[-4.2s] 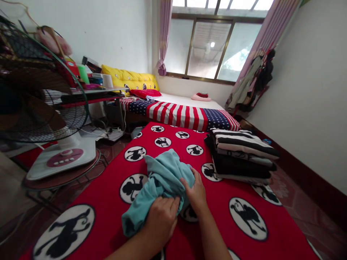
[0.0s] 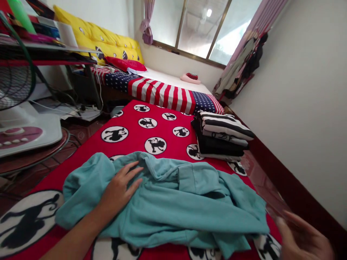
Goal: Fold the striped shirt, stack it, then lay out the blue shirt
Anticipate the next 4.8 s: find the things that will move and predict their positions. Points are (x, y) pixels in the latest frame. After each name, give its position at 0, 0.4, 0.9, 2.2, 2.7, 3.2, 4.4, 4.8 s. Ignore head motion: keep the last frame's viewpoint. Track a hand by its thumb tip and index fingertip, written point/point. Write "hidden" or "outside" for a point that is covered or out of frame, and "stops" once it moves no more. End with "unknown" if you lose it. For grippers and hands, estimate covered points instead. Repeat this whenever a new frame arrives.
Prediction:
light blue hoodie: (168, 204) (165, 203) (163, 203) (182, 165) (171, 168) (153, 189) (154, 182) (157, 183)
left hand: (141, 180)/(143, 169) (137, 180)/(141, 173) (125, 164)/(122, 150) (134, 167)/(145, 155) (106, 154)/(119, 155) (112, 186)/(120, 177) (158, 150)/(157, 142) (168, 154)/(170, 147)
right hand: (274, 216)/(282, 210) (203, 184)/(200, 180) (254, 186)/(258, 180) (168, 199)/(164, 185) (170, 207)/(163, 202) (202, 196)/(205, 176) (199, 184)/(199, 175) (225, 153)/(225, 149)

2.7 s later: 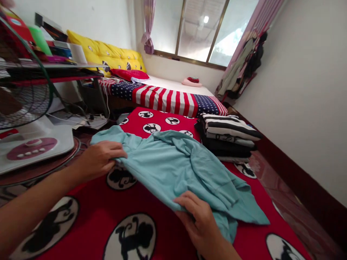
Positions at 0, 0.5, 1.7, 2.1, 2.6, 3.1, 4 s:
light blue hoodie: (176, 172) (160, 194) (160, 187) (163, 188) (166, 186) (158, 186) (153, 180)
left hand: (114, 161)/(126, 161) (120, 191)/(127, 182) (162, 154)/(161, 147) (172, 158)/(174, 151) (178, 144)/(176, 139) (175, 151)/(175, 144) (179, 188)/(179, 184)
right hand: (176, 212)/(169, 207) (210, 200)/(211, 179) (206, 188)/(204, 179) (230, 155)/(230, 151) (202, 164)/(202, 158) (212, 164)/(214, 159) (194, 255)/(201, 234)

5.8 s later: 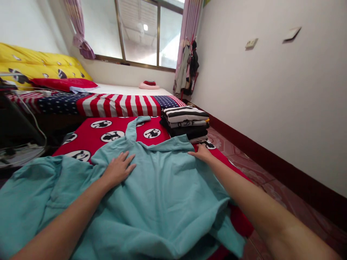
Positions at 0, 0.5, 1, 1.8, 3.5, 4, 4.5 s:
light blue hoodie: (144, 195) (144, 193) (148, 187) (137, 193) (138, 193) (142, 191) (143, 187)
left hand: (134, 164)/(134, 155) (134, 153)/(134, 140) (146, 142)/(149, 140) (113, 150)/(107, 151) (119, 163)/(119, 158) (125, 135)/(125, 131) (125, 126)/(122, 123)
right hand: (188, 153)/(194, 148) (185, 142)/(184, 138) (168, 141)/(169, 132) (157, 150)/(158, 142) stops

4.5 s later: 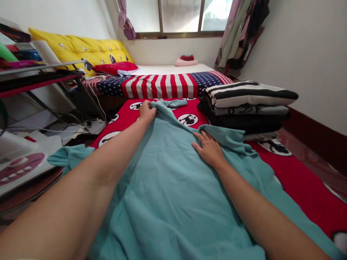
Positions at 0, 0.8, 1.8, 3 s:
light blue hoodie: (173, 181) (167, 189) (155, 210) (161, 187)
left hand: (158, 110)/(155, 105) (145, 186)/(148, 165) (112, 216)/(123, 208) (122, 173)/(119, 153)
right hand: (193, 143)/(194, 133) (192, 150)/(193, 138) (271, 201)/(254, 183) (249, 234)/(244, 208)

